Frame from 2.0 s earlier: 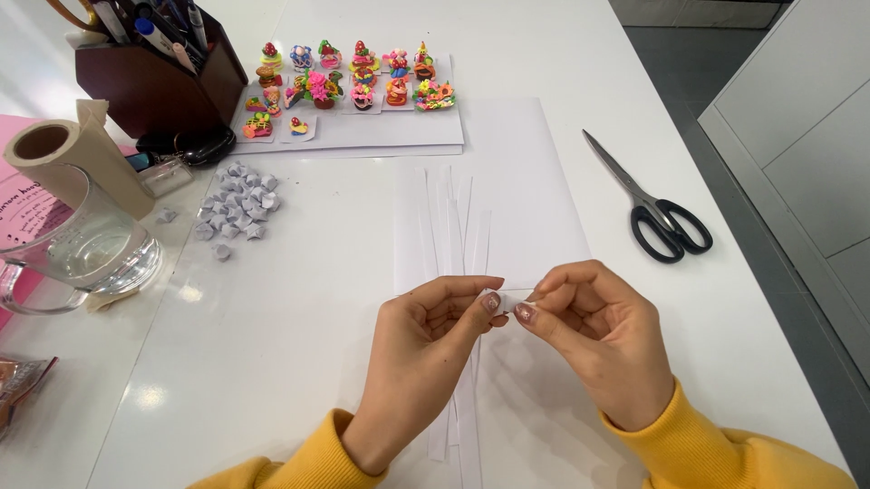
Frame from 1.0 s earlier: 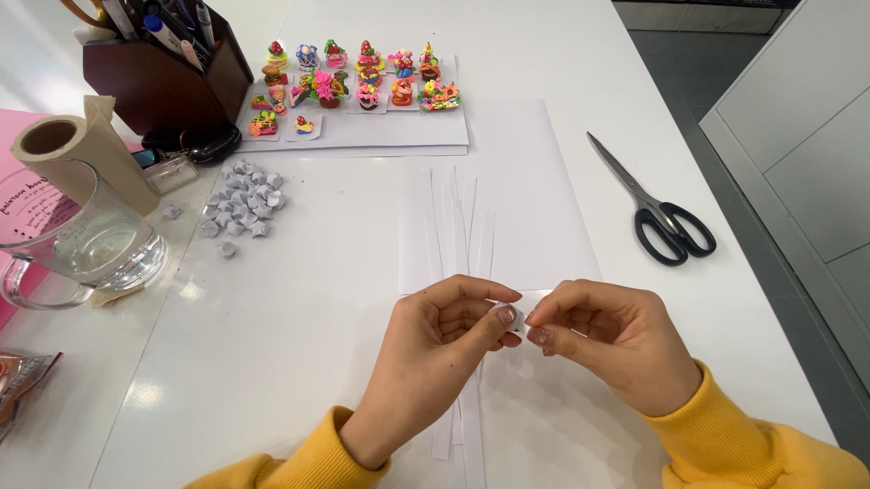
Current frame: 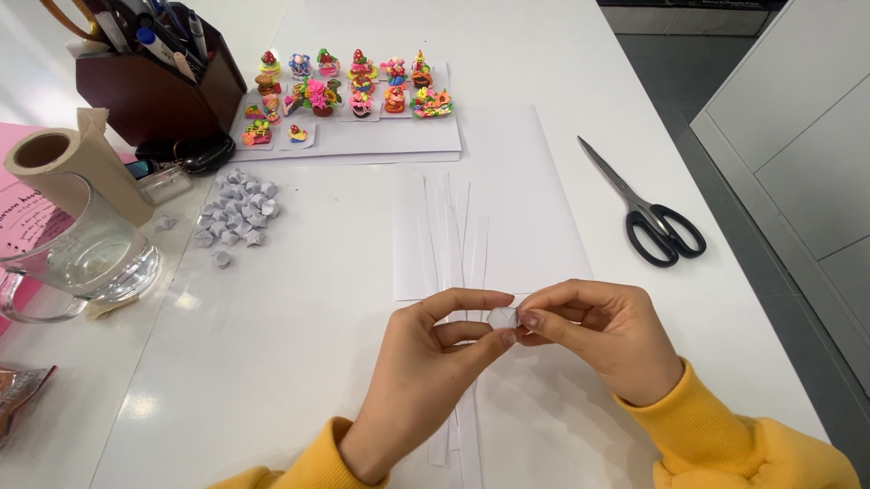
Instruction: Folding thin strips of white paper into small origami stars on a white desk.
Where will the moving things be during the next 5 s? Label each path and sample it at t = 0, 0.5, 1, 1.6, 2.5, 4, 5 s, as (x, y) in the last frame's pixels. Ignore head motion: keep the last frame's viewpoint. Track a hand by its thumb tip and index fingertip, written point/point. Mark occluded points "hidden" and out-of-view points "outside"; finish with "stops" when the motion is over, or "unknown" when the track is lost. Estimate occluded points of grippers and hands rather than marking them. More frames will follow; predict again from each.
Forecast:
left hand: (512, 331)/(513, 308) (500, 333)/(500, 300) (496, 329)/(498, 294) (486, 334)/(499, 295) (489, 327)/(505, 293) (496, 331)/(511, 299) (502, 330)/(512, 296)
right hand: (529, 316)/(521, 315) (521, 320)/(517, 308) (519, 317)/(515, 305) (518, 316)/(512, 306) (523, 317)/(523, 278) (528, 315)/(529, 274) (526, 322)/(553, 255)

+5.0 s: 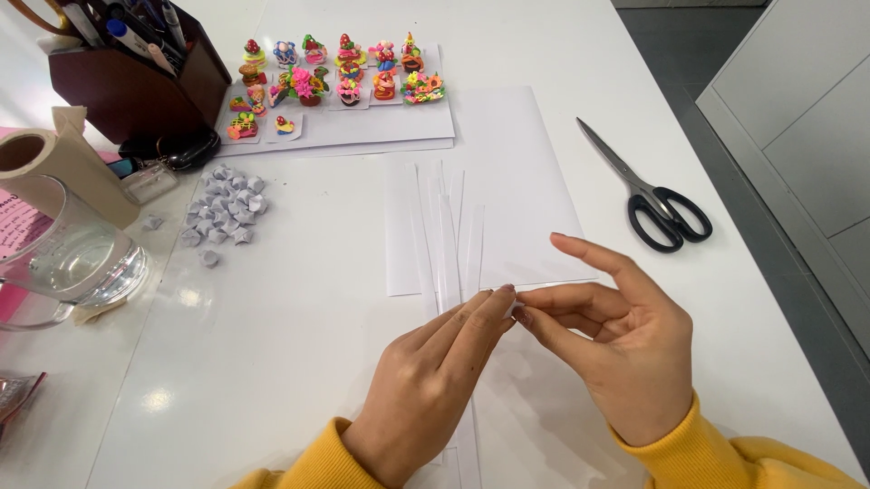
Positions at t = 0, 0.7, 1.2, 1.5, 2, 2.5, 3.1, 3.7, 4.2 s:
right hand: (521, 318)/(549, 246) (522, 318)/(563, 257) (541, 312)/(530, 265) (538, 319)/(525, 283) (542, 326)/(529, 290) (540, 326)/(532, 298) (541, 327)/(543, 311) (542, 324)/(542, 312) (533, 328)/(536, 310)

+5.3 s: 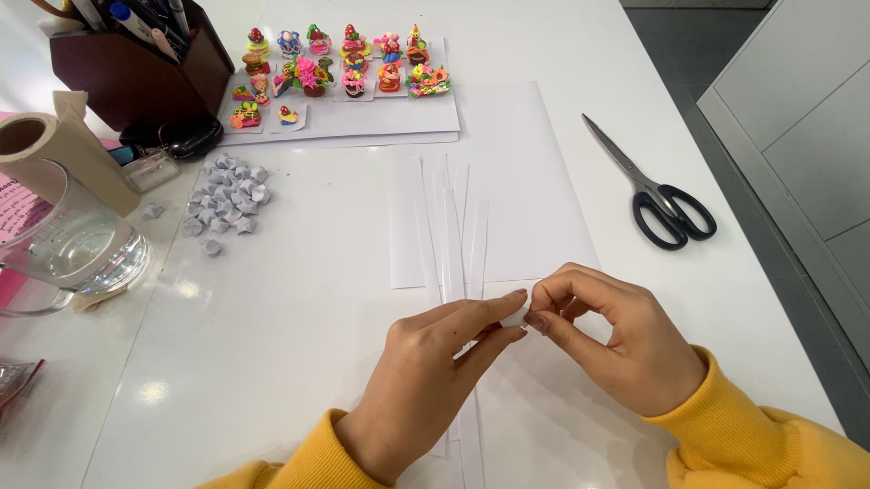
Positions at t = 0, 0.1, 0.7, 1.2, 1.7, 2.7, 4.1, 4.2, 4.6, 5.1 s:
small white origami paper star: (515, 316) (513, 315) (510, 301) (515, 308) (516, 311) (515, 311) (520, 316) (516, 313) (526, 324) (534, 321)
left hand: (516, 335)/(521, 301) (514, 334)/(519, 298) (516, 324)/(513, 284) (519, 328)/(522, 291) (520, 329)/(522, 293) (516, 327)/(522, 289) (517, 332)/(521, 295) (513, 328)/(518, 294) (523, 341)/(530, 301) (524, 338)/(532, 303)
right hand: (536, 314)/(536, 322) (536, 312)/(535, 319) (545, 301)/(530, 287) (540, 317)/(531, 294) (540, 317)/(536, 299) (536, 316)/(529, 291) (543, 311)/(523, 312) (536, 314)/(523, 318) (542, 326)/(539, 335) (540, 335)/(539, 328)

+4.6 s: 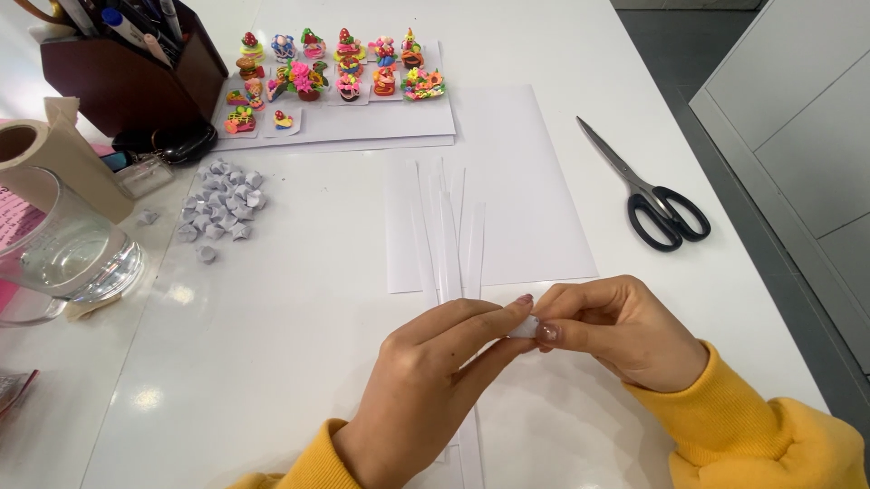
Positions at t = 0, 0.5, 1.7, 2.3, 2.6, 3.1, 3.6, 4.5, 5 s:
small white origami paper star: (525, 327) (533, 325) (526, 320) (530, 333) (529, 332) (525, 333) (525, 326) (501, 310) (501, 308)
left hand: (523, 345)/(529, 305) (524, 342)/(531, 307) (524, 338)/(526, 302) (529, 346)/(533, 309) (530, 348)/(532, 309) (528, 344)/(528, 310) (520, 337)/(525, 303) (508, 323)/(510, 288) (513, 324)/(516, 299)
right hand: (541, 329)/(538, 338) (539, 338)/(538, 331) (533, 331)/(530, 319) (546, 338)/(544, 324) (548, 337)/(546, 323) (539, 335)/(539, 325) (539, 331)/(530, 325) (527, 315)/(515, 304) (527, 311)/(511, 305)

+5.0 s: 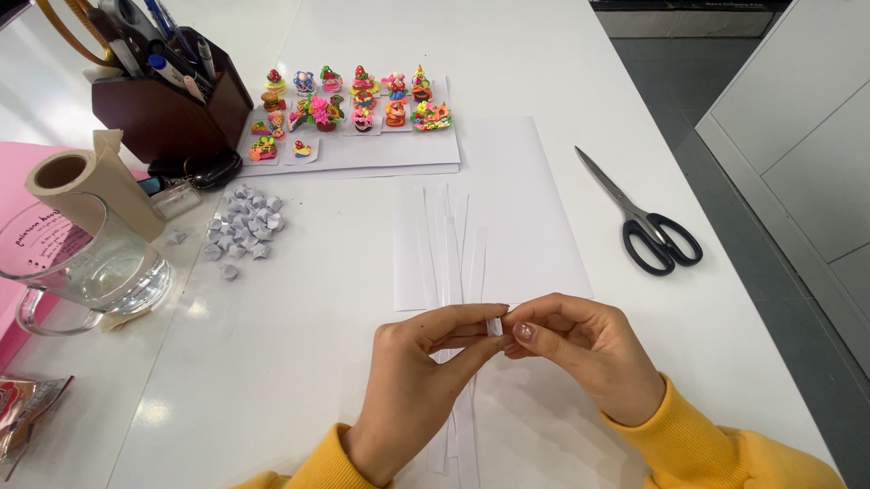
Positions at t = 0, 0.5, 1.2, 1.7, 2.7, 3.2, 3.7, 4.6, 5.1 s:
left hand: (504, 341)/(507, 318) (501, 339)/(508, 320) (490, 330)/(496, 309) (493, 333)/(502, 316) (499, 333)/(507, 299) (495, 326)/(498, 305) (491, 322)/(501, 297) (493, 324)/(497, 298) (485, 310)/(480, 296)
right hand: (519, 330)/(505, 323) (515, 332)/(511, 326) (512, 332)/(504, 330) (513, 330)/(545, 331) (514, 340)/(514, 318) (512, 340)/(517, 321) (515, 336)/(518, 320) (506, 329)/(517, 328) (517, 325)/(506, 304)

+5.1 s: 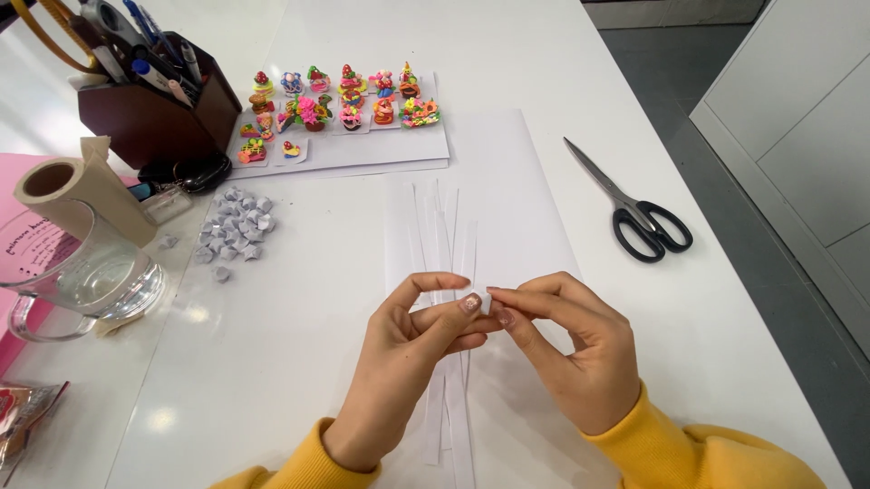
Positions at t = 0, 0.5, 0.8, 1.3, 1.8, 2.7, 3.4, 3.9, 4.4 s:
small white origami paper star: (481, 300) (487, 305) (533, 209) (533, 209) (543, 104) (461, 317) (463, 334) (463, 319) (469, 320)
left hand: (474, 301)/(470, 287) (478, 303)/(484, 303) (487, 312)/(497, 312) (450, 288)/(450, 295) (454, 291)/(450, 294) (472, 308)/(491, 286) (470, 314)/(475, 312) (468, 312)/(490, 287) (474, 313)/(493, 313)
right hand: (506, 315)/(494, 294) (502, 318)/(493, 298) (510, 316)/(509, 279) (612, 161)/(622, 132) (548, 120)/(542, 114) (484, 312)/(478, 304) (474, 329)/(475, 313) (500, 326)/(490, 312) (502, 331)/(492, 319)

